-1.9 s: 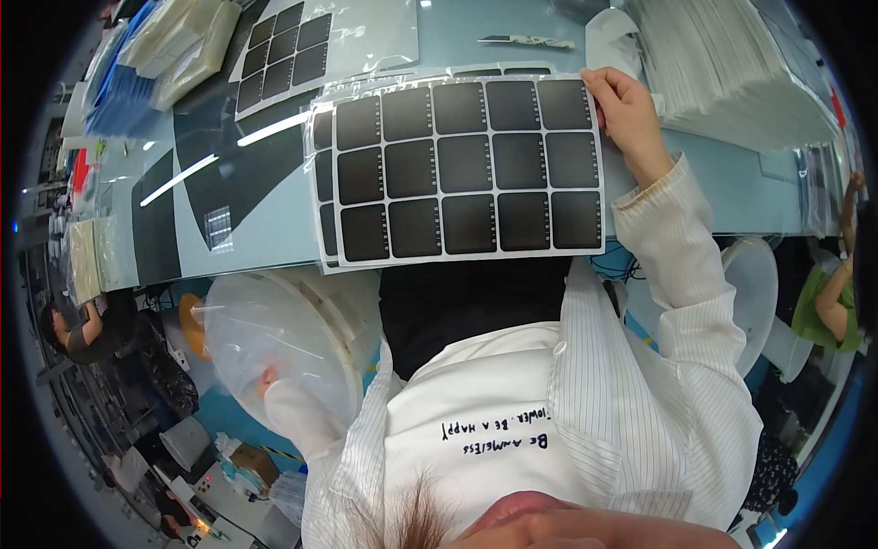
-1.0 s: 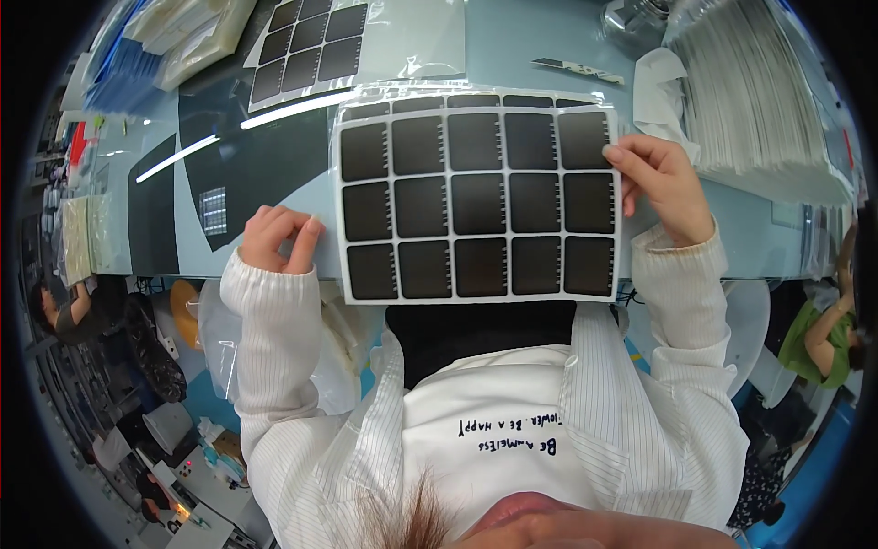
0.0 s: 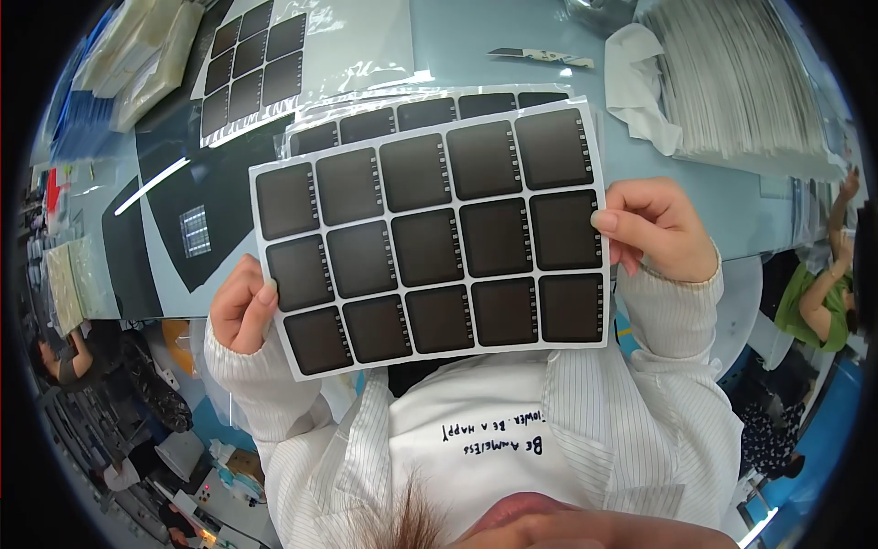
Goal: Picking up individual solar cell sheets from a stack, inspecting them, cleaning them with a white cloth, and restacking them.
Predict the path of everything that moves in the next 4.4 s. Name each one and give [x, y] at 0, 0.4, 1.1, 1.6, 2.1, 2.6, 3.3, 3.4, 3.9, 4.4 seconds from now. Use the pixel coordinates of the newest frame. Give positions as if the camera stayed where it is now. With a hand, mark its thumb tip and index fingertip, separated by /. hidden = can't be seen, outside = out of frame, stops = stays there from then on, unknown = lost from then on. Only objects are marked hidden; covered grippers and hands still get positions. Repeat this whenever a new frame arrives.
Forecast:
white sheet of dark square cells: [425, 247] [426, 264] [425, 255] [435, 242] [443, 227] [468, 223] [460, 126] [476, 103] [736, 28] [778, 35]
left hand: [269, 289]/[264, 306] [258, 307]/[258, 320] [247, 298]/[250, 316] [244, 277]/[249, 299] [251, 262]/[257, 283] [268, 251]/[272, 279] [210, 240]/[208, 246] [193, 234]/[192, 239] [116, 204]/[123, 200] unknown
right hand: [601, 218]/[614, 244] [605, 244]/[618, 269] [614, 229]/[619, 255] [632, 200]/[637, 228] [648, 175]/[650, 206] [694, 166]/[694, 196] [729, 163]/[718, 164] [750, 162]/[736, 159] unknown

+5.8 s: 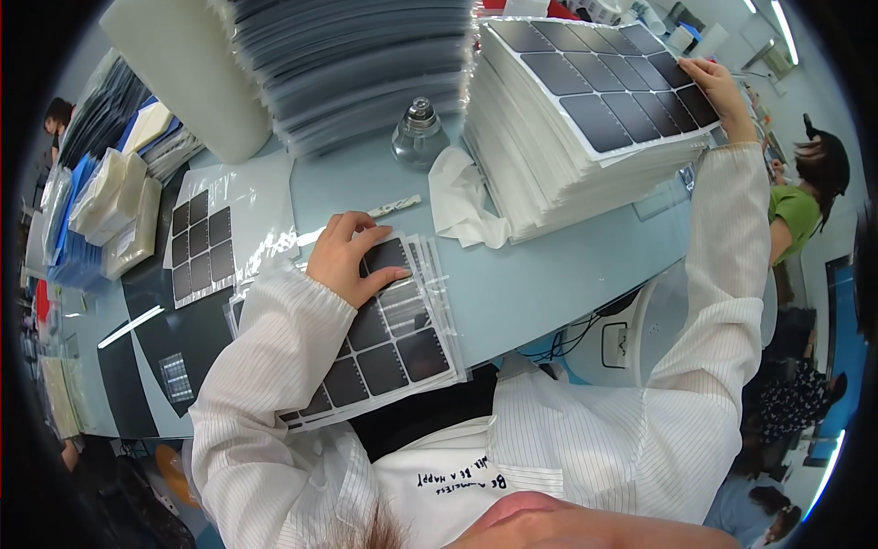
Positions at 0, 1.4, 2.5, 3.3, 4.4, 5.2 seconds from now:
clear plastic film: hidden hidden hidden [337, 337] [335, 325] [196, 486]
left hand: [399, 272]/[384, 233] [397, 275]/[385, 234] [397, 273]/[384, 232] [398, 271]/[382, 228] [380, 271]/[379, 267] [202, 535]/[207, 533]
right hand: [682, 62]/[674, 66] [682, 63]/[679, 73] [620, 162]/[616, 106] [494, 310]/[488, 268] [390, 224]/[399, 232] [418, 214]/[426, 214]

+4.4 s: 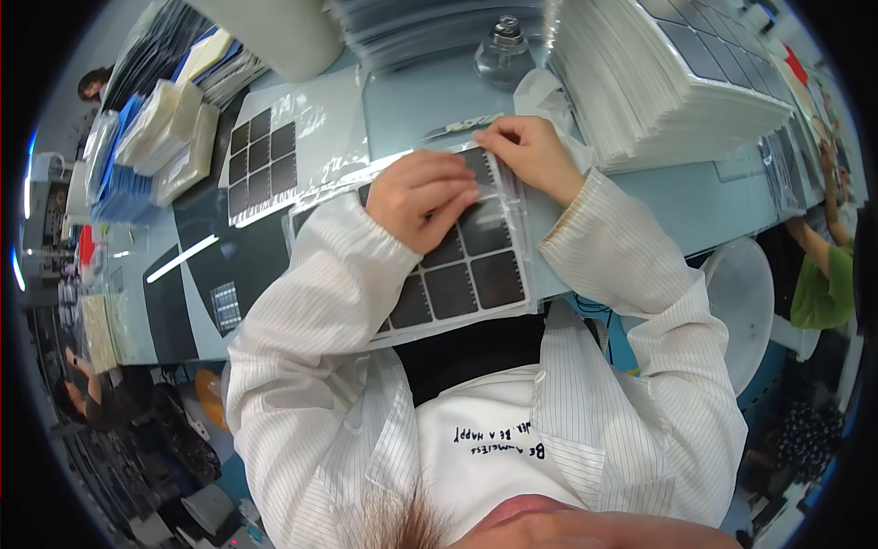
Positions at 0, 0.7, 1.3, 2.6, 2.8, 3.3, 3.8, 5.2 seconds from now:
white sheet of dark square cells: [405, 247] [415, 245] [414, 249] [402, 279] [408, 289] [415, 294] [412, 291] [419, 231]
clear plastic film: [405, 242] [232, 410] [281, 408] hidden hidden hidden hidden hidden
left hand: [463, 184]/[462, 180] [229, 460]/[235, 457] [236, 435]/[236, 443] [283, 316]/[279, 331] [282, 324]/[279, 339] [284, 323]/[281, 338] [282, 323]/[280, 338] [278, 275]/[278, 296]
right hand: [474, 141]/[482, 152] [504, 134]/[510, 136] [506, 134]/[509, 135] [529, 232]/[548, 248] [539, 247]/[557, 263] [548, 254]/[567, 271] [544, 245]/[561, 261] [581, 165]/[586, 188]

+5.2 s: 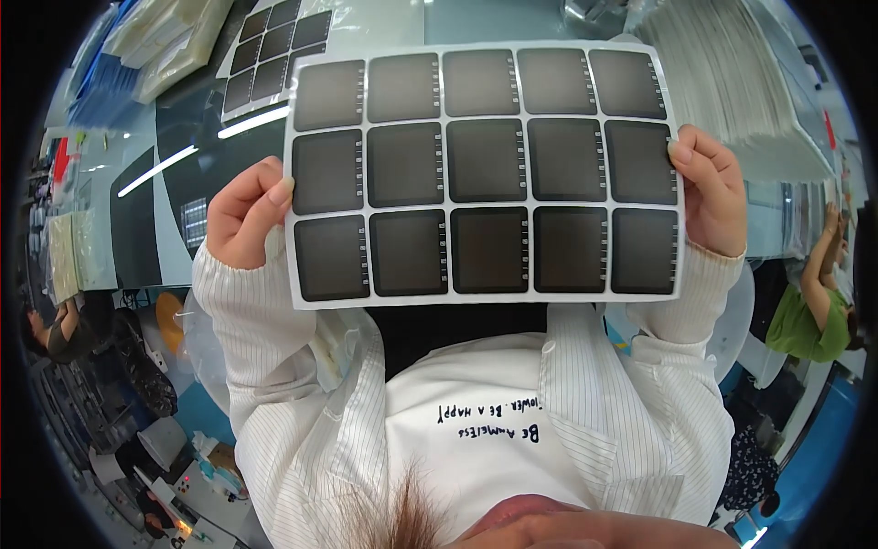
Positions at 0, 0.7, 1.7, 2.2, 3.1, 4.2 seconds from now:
white sheet of dark square cells: [486, 159] [498, 65] [792, 53] [763, 58] [789, 63] [789, 63]
left hand: [282, 186]/[276, 214] [238, 158]/[235, 164] outside [733, 25]/[707, 30] [542, 126]/[543, 92] [520, 133]/[524, 127]
right hand: [677, 145]/[674, 168] [727, 135]/[717, 137] unknown

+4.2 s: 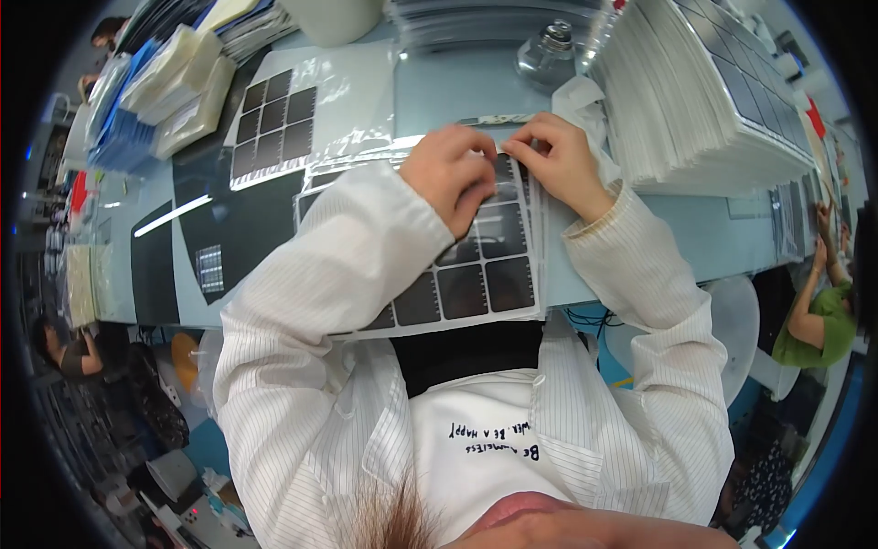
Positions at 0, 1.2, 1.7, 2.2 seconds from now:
white sheet of dark square cells: [414, 240] [429, 227] [416, 237] [417, 253]
clear plastic film: [414, 236] [252, 396] [232, 394] hidden
left hand: [478, 190]/[479, 185] [227, 418]/[225, 419] [271, 276]/[267, 275] [293, 249]/[293, 255]
right hand: [510, 146]/[515, 143] [531, 134]/[538, 135] [530, 143]/[525, 139] [531, 195]/[529, 190]

